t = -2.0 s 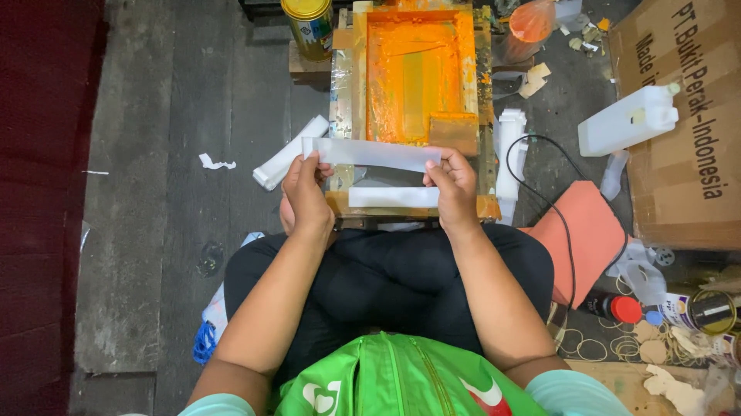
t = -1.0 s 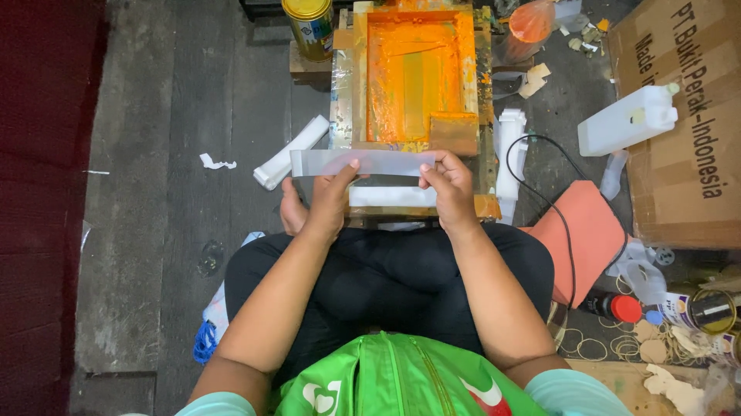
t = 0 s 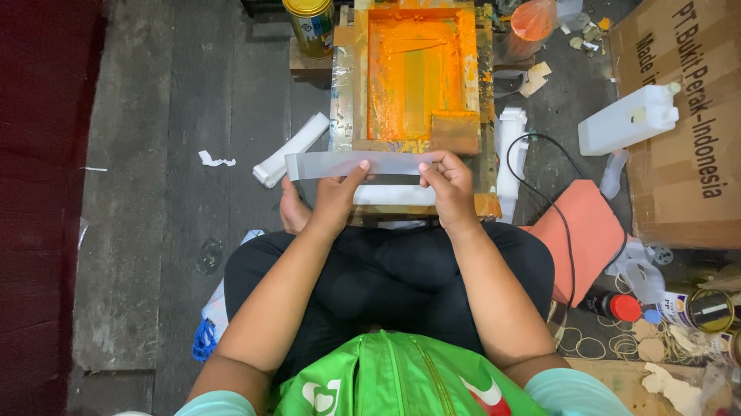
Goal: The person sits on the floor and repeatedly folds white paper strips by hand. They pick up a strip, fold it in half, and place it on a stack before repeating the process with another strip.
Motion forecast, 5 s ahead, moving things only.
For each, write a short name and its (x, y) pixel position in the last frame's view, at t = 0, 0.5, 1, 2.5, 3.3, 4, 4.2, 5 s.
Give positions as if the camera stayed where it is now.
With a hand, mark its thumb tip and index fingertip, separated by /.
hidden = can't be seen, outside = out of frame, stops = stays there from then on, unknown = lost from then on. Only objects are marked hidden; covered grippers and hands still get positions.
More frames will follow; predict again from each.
translucent white paper strip: (359, 163) (374, 154) (379, 148) (387, 158) (391, 158) (392, 161) (393, 161) (403, 152)
left hand: (367, 165)/(370, 163) (358, 157)/(366, 164) (341, 152)/(345, 155) (320, 157)/(325, 141) (321, 169)/(333, 142) (319, 171)/(332, 145) (318, 167)/(333, 143) (342, 157)/(335, 138)
right hand: (423, 164)/(419, 158) (438, 158)/(435, 152) (441, 157)/(438, 150) (452, 160)/(448, 149) (449, 158)/(452, 150) (449, 156)/(451, 151) (449, 157)/(451, 152) (456, 153)/(472, 133)

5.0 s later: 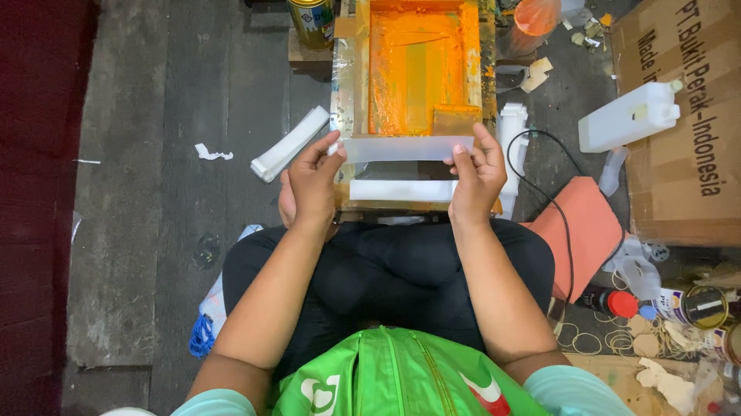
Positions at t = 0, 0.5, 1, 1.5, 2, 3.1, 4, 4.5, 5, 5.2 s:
translucent white paper strip: (405, 148) (406, 147) (411, 148) (438, 168) (389, 153) (362, 160) (367, 157) stops
left hand: (344, 152)/(336, 133) (342, 151)/(328, 131) (349, 152)/(338, 135) (374, 163)/(367, 152) (328, 143)/(321, 133) (380, 163)/(379, 145) (347, 145)/(347, 131) (341, 143)/(343, 131) (342, 144)/(346, 134) (344, 144)/(348, 136)
right hand: (459, 149)/(475, 129) (462, 148)/(468, 139) (448, 151)/(446, 135) (427, 158)/(422, 145) (437, 152)/(433, 141) (424, 159)/(419, 148) (433, 156)/(430, 145) stops

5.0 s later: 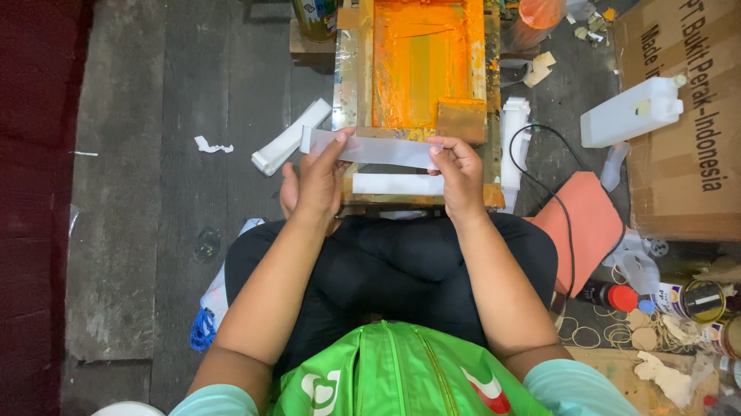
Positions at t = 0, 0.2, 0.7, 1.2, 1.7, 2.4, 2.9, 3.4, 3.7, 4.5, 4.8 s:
translucent white paper strip: (372, 150) (372, 150) (372, 151) (372, 153) (372, 152) (390, 145) (396, 142) (403, 143) (405, 146) (374, 144) (346, 140)
left hand: (345, 134)/(350, 125) (347, 135)/(351, 127) (348, 136)/(354, 129) (349, 137)/(355, 130) (350, 136)/(354, 130) (356, 136)/(355, 132) (350, 139)/(348, 129) (355, 147)/(351, 133) (357, 151)/(355, 138) (301, 142)/(309, 121) (274, 138)/(274, 120)
right hand: (434, 148)/(432, 137) (433, 147)/(431, 138) (431, 148)/(430, 138) (430, 150)/(428, 139) (432, 149)/(430, 138) (460, 139)/(461, 129) (463, 137)/(467, 128) (461, 141)/(476, 123) (463, 142)/(477, 124) (435, 148)/(448, 137) (415, 145)/(422, 134)

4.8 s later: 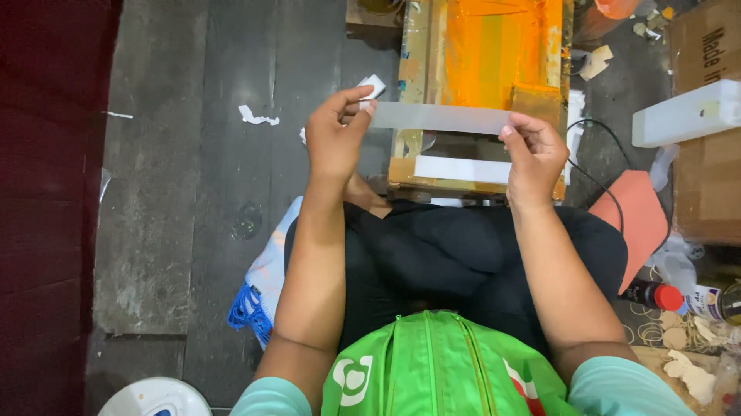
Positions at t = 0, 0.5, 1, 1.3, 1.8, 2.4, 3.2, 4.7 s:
translucent white paper strip: (438, 117) (365, 95) (328, 66) (319, 70) (328, 95) (335, 102) (338, 106) (345, 111)
left hand: (367, 108)/(370, 88) (295, 104)/(299, 97) (283, 98)/(283, 88) (296, 97)/(291, 92) (312, 108)/(302, 109) (320, 118)/(312, 127) (326, 142)/(299, 115) (451, 149)/(412, 90)
right hand: (504, 128)/(514, 116) (437, 95)/(436, 89) (393, 61)/(386, 47) (361, 76)/(355, 55) (364, 93)/(360, 75) (368, 105)/(371, 80) (370, 100)/(362, 65) (518, 157)/(534, 126)

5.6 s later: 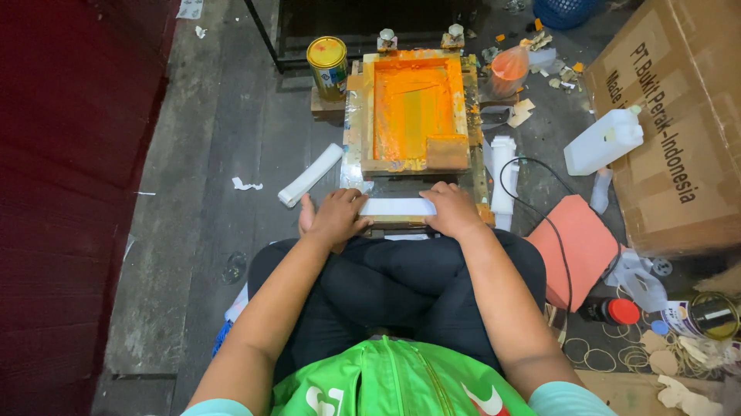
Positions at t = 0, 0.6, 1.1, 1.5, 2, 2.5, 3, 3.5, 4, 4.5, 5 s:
translucent white paper strip: (397, 207) (397, 208) (398, 207) (398, 203) (399, 202) (399, 190) (399, 184) (401, 178) (409, 188) (432, 205) (427, 203)
left hand: (369, 221)/(367, 199) (368, 216)/(365, 201) (363, 205)/(359, 204) (359, 199)/(362, 197) (358, 196)/(362, 195) (354, 189)/(357, 186) (349, 185)/(353, 182) (339, 177)/(343, 176) (354, 182)/(353, 177) (380, 205)/(380, 199) (377, 202)/(377, 198)
right hand: (427, 218)/(423, 198) (428, 216)/(426, 200) (429, 212)/(429, 200) (433, 205)/(431, 195) (432, 197)/(431, 193) (432, 187)/(432, 181) (437, 183)/(439, 173) (435, 183)/(441, 183) (389, 189)/(387, 196) (380, 199)/(375, 190) (390, 196)/(384, 189)

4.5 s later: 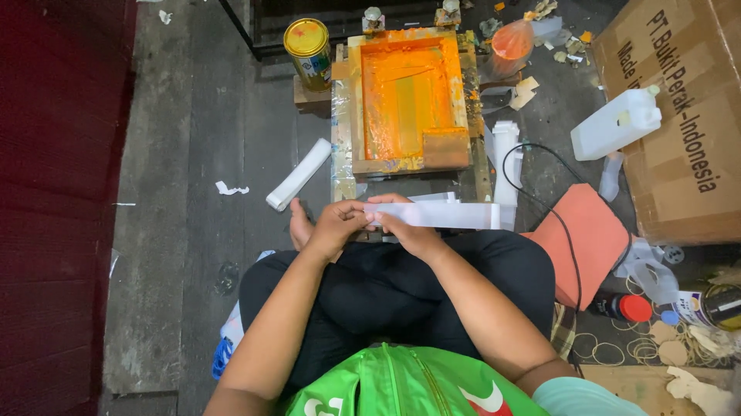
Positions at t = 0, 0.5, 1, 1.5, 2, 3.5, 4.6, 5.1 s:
translucent white paper strip: (432, 215) (426, 212) (408, 207) (381, 199) (356, 195) (344, 199) (348, 208) (351, 205)
left hand: (375, 216)/(375, 208) (372, 211)/(371, 206) (354, 200)/(355, 197) (328, 194)/(332, 193) (305, 192)/(308, 193) (364, 200)/(367, 184) (382, 207)/(379, 212) (376, 203)/(360, 195)
right hand: (375, 214)/(369, 202) (385, 208)/(378, 199) (391, 203)/(386, 194) (396, 202)/(394, 192) (400, 198)/(397, 188) (387, 205)/(381, 191) (378, 217)/(369, 199) (382, 212)/(375, 195)

